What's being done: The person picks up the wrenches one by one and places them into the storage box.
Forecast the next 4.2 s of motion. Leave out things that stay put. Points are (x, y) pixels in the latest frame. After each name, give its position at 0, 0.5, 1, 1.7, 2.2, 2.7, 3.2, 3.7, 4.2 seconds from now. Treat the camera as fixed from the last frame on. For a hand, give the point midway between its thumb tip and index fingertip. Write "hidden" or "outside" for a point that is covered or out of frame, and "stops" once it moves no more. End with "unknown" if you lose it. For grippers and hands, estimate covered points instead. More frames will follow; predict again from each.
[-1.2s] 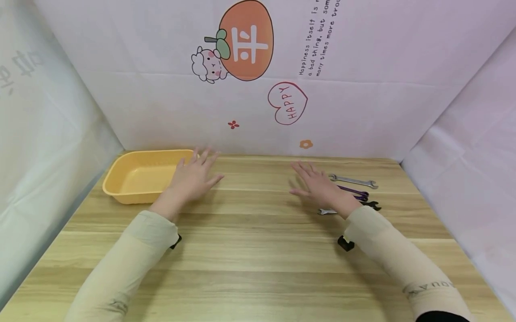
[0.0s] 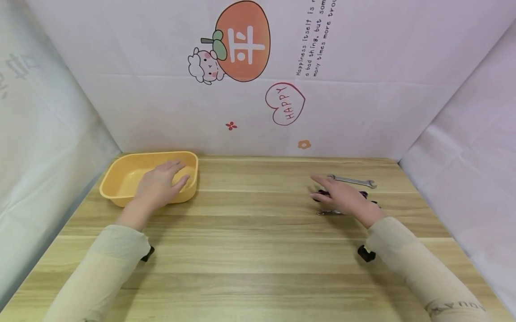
yellow plastic storage box: (149, 178) (149, 178) (149, 178) (149, 178) (151, 178) (151, 178) (155, 179) (159, 179) (163, 181)
left hand: (191, 171) (180, 178) (171, 187) (158, 196) (159, 195) (157, 195) (161, 197) (165, 197) (168, 199)
right hand: (316, 186) (328, 190) (338, 198) (349, 202) stops

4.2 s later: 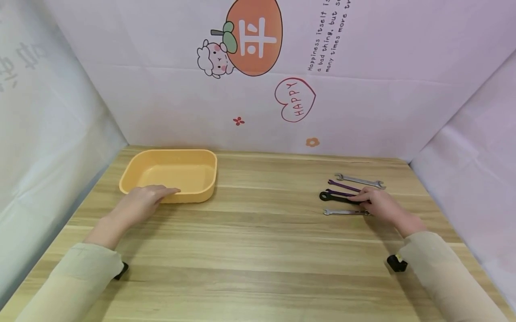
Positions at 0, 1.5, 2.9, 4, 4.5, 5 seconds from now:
yellow plastic storage box: (169, 176) (195, 178) (213, 179) (233, 179) (241, 180) (246, 181)
left hand: (174, 194) (199, 197) (219, 197) (239, 198) (248, 200) (255, 201)

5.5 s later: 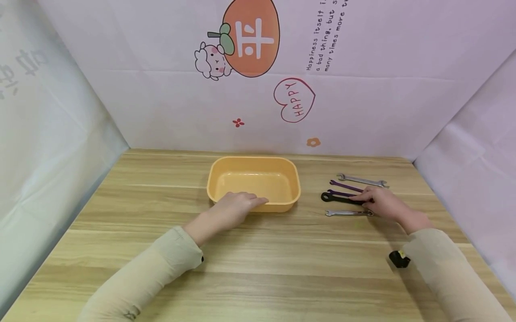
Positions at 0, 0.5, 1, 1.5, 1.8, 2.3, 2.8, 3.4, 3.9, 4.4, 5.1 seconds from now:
left hand: (263, 204) (268, 206) (271, 207) (272, 207) (275, 209) (271, 204) (251, 190) (231, 179) (230, 182) (230, 186) unknown

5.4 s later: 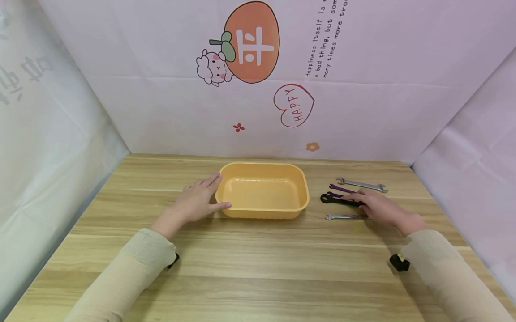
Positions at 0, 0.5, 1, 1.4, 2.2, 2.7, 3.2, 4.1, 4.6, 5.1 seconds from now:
black combination wrench: (353, 204) (353, 204) (353, 203) (354, 201) (352, 190) (346, 185) (332, 185) (306, 183) (296, 181) (285, 182)
right hand: (357, 202) (356, 203) (358, 202) (358, 200) (356, 190) (349, 185) (337, 185) (309, 183) (301, 181) (290, 183)

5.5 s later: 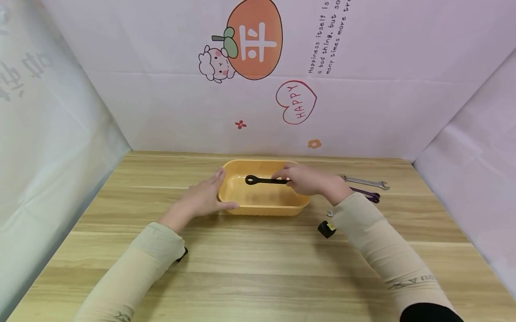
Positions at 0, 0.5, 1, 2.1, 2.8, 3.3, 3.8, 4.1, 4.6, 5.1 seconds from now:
black combination wrench: (281, 182) (274, 186) (268, 188) (264, 194) (264, 197) (262, 197) stops
right hand: (284, 183) (278, 186) (272, 188) (266, 196) (267, 198) (264, 198) stops

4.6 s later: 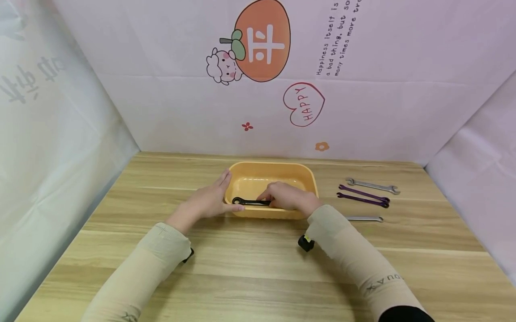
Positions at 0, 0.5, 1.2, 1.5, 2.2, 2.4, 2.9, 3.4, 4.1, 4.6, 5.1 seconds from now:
right hand: (268, 204) (269, 203) (271, 203) (273, 199) (283, 198) (288, 197) (300, 195) (314, 194) (332, 204) (340, 210) (348, 215)

